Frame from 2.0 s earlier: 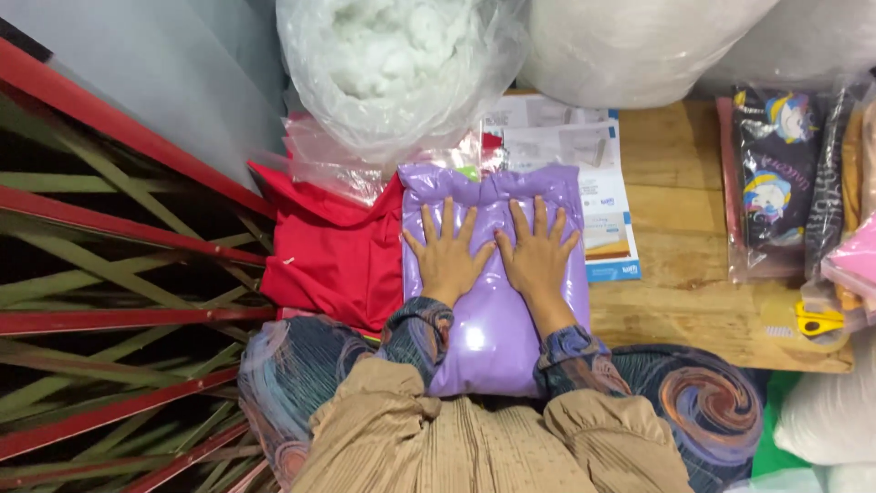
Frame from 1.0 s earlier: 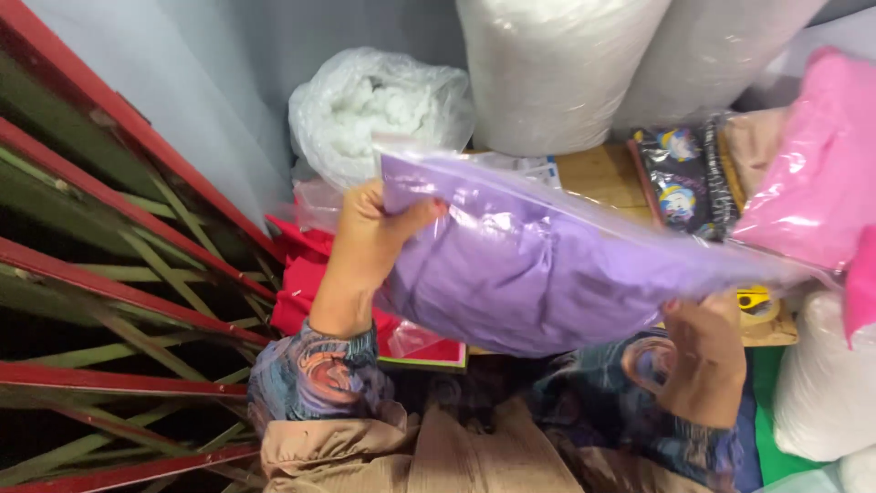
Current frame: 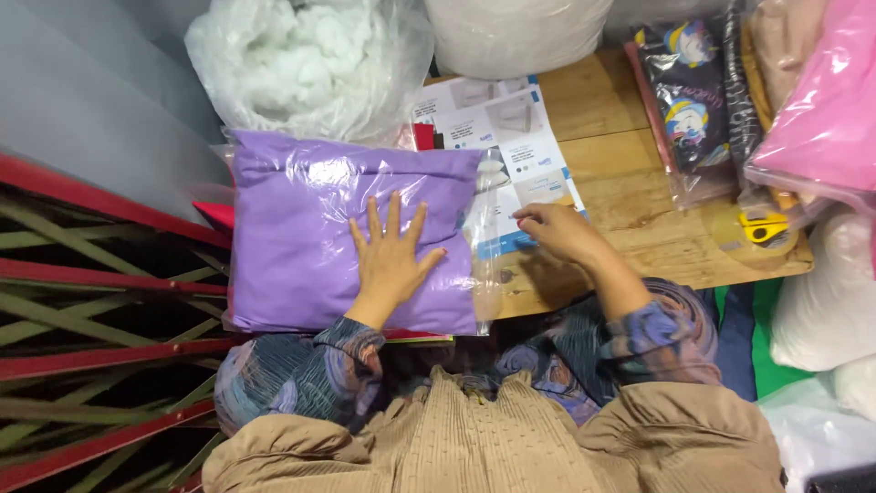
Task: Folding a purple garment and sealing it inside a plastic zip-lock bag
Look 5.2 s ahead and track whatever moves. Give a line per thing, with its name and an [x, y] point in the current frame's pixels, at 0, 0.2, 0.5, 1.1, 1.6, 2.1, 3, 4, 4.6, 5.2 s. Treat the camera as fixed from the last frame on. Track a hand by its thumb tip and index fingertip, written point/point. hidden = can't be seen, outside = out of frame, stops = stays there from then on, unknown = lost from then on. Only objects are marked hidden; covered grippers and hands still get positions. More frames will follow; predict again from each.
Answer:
purple garment in clear zip-lock bag: [356, 233] [352, 235] [350, 241] [360, 240] [363, 237] [368, 240] [373, 234] [562, 224] [549, 288] [483, 287]
left hand: [443, 251]/[423, 209] [433, 248]/[412, 205] [448, 249]/[428, 205] [453, 258]/[433, 210] [465, 283]/[440, 228] [459, 274]/[442, 231] [480, 283]/[464, 243] [463, 352]/[392, 259] [400, 320]/[390, 280] [296, 204]/[318, 227]
right hand: [524, 226]/[515, 221] [497, 243]/[487, 240] [466, 238]/[468, 241] [489, 211]/[483, 207] [484, 188]/[487, 187] [477, 262]/[480, 266] [481, 180]/[497, 158] [739, 39]/outside [662, 298]/[702, 189] [702, 162]/[681, 179]

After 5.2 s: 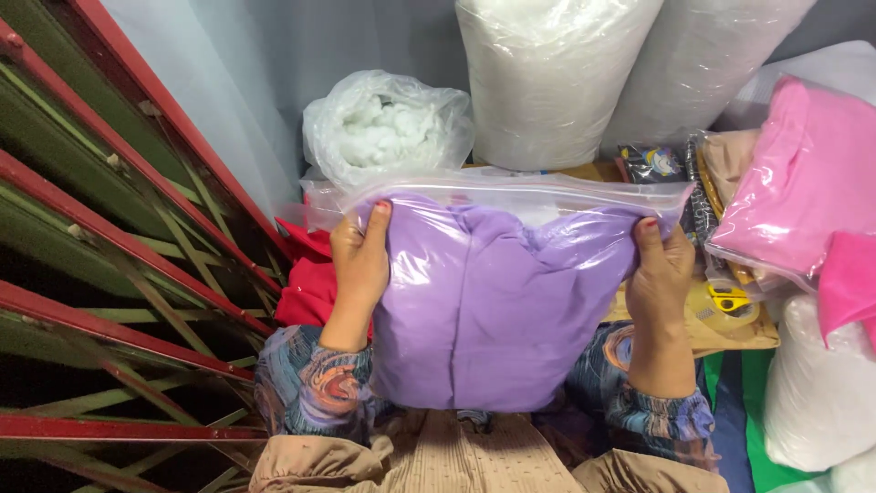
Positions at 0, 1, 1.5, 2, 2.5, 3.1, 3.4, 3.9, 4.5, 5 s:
purple garment in clear zip-lock bag: [500, 290] [462, 313] [459, 314] [459, 305] [459, 319] [461, 317] [461, 313] [458, 272] [392, 253] [385, 263]
left hand: [380, 208]/[390, 228] [454, 323]/[441, 292] [453, 326]/[439, 297] [449, 288]/[436, 269] [454, 286]/[443, 263] [456, 280]/[444, 255] [408, 272]/[385, 257] [406, 227]/[405, 210] [438, 248]/[415, 220] [427, 280]/[409, 252]
right hand: [653, 218]/[641, 229] [463, 313]/[479, 281] [458, 315]/[471, 288] [474, 285]/[482, 263] [461, 284]/[467, 261] [463, 278]/[470, 254] [494, 266]/[499, 246] [517, 251]/[548, 220] [502, 310]/[503, 290] [483, 285]/[487, 279]

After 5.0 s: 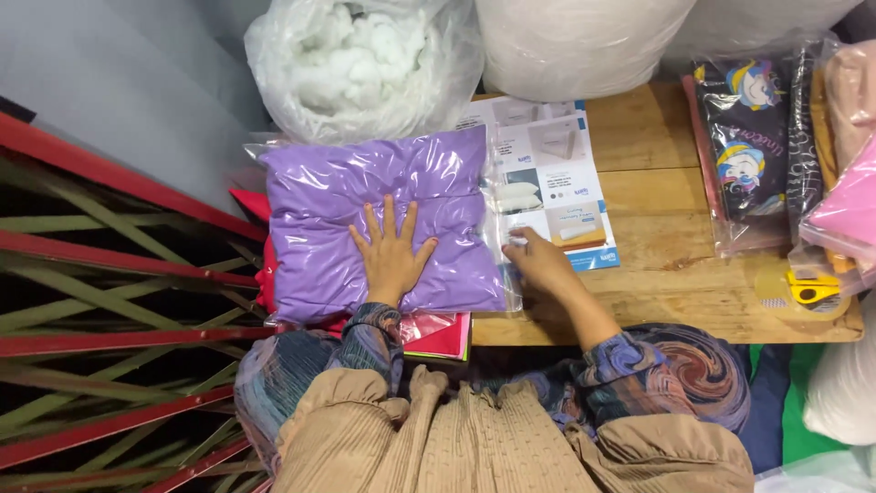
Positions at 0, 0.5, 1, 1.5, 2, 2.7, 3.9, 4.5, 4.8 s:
purple garment in clear zip-lock bag: [383, 223] [391, 229] [404, 178] [408, 211] [407, 213] [414, 217] [424, 212] [427, 206] [387, 238]
left hand: [435, 241]/[413, 205] [308, 223]/[268, 210] [290, 159]/[255, 114] [485, 256]/[482, 218] [483, 262]/[476, 220] [502, 300]/[490, 247] [518, 251]/[517, 218] [499, 300]/[510, 272] [444, 254]/[452, 232]
right hand: [501, 253]/[508, 239] [487, 247]/[501, 228] [507, 248]/[509, 247] [529, 244]/[546, 224] [526, 245]/[525, 238] [508, 237]/[516, 245] [550, 271]/[556, 250] [525, 261]/[538, 215] [485, 216]/[478, 159]

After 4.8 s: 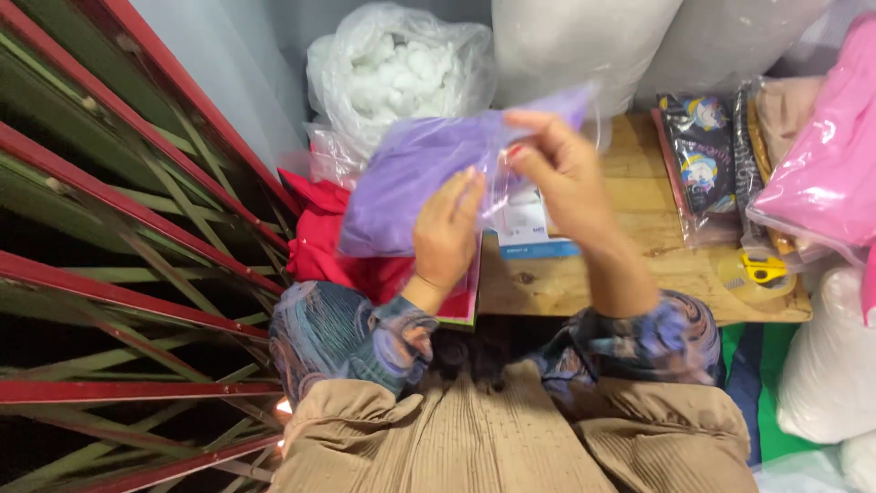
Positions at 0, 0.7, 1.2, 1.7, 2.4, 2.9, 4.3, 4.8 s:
purple garment in clear zip-lock bag: [435, 178] [536, 208] [545, 188] [541, 181] [535, 233] [563, 201] [554, 120] [520, 166]
left hand: [473, 202]/[484, 177] [357, 133]/[388, 98] [423, 143]/[411, 106] [457, 196]/[423, 135] [436, 240]/[450, 238] [452, 244]/[427, 202] [464, 195]/[455, 159] [440, 167]/[423, 137]
right hand: [513, 154]/[510, 114] [685, 153]/[703, 93] [671, 116]/[679, 106] [663, 161]/[656, 151] [623, 208]/[652, 114] [636, 140]/[645, 88] [620, 191]/[620, 159] [642, 135]/[642, 98]

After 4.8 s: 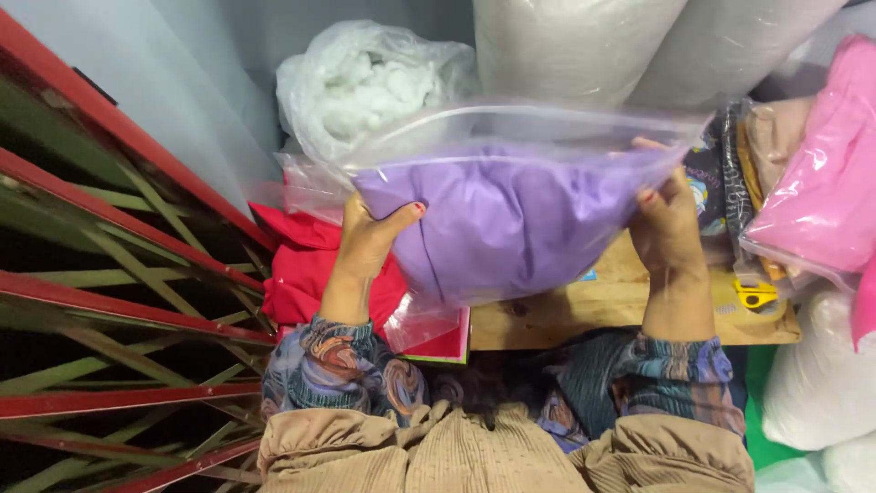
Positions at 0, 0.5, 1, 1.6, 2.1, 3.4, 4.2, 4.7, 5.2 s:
purple garment in clear zip-lock bag: [513, 214] [526, 241] [527, 240] [589, 268] [589, 270] [591, 278] [593, 283] [587, 281] [583, 283]
left hand: [428, 214]/[409, 181] [394, 210]/[385, 201] [395, 214]/[388, 208] [449, 266]/[442, 255] [466, 265]/[463, 263] [488, 278]/[482, 267] [483, 283]/[476, 268] [466, 279]/[463, 256] [478, 267]/[468, 256]
right hand: [643, 188]/[639, 142] [721, 180]/[719, 178] [728, 170]/[732, 174] [480, 249]/[483, 241] [488, 256]/[492, 255] [513, 278]/[517, 236] [505, 280]/[514, 266] [515, 276]/[523, 258] [506, 275]/[510, 257]

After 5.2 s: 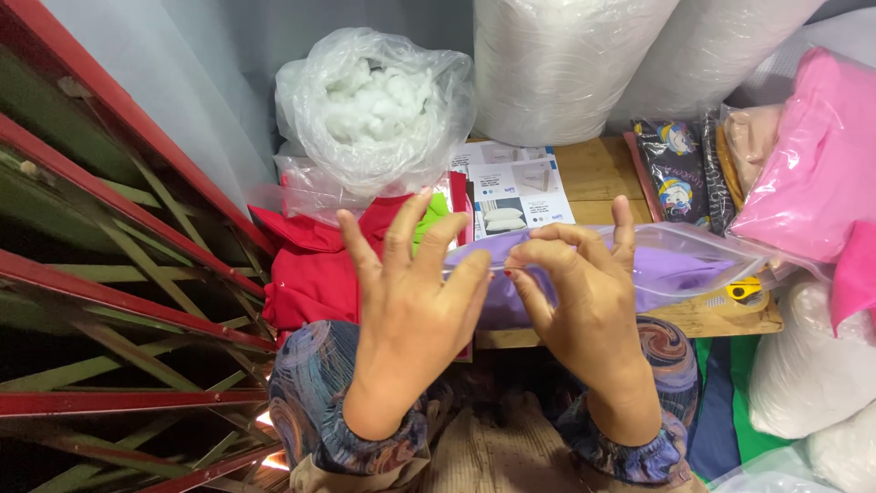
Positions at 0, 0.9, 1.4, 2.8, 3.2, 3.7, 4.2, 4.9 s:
purple garment in clear zip-lock bag: [589, 277] [558, 264] [563, 235] [551, 240] [554, 241] [555, 240] [570, 242] [607, 238]
left hand: [488, 265]/[479, 254] [476, 243]/[472, 232] [509, 209]/[508, 204] [500, 212]/[500, 209] [507, 228]/[508, 205] [501, 211]/[502, 207] [496, 222]/[496, 217] [514, 215]/[509, 211]
right hand: [513, 273]/[519, 255] [508, 241]/[499, 221] [531, 211]/[532, 190] [548, 229]/[551, 188] [539, 225]/[544, 198] [531, 225]/[540, 200] [520, 231]/[530, 212] [548, 213]/[553, 196]

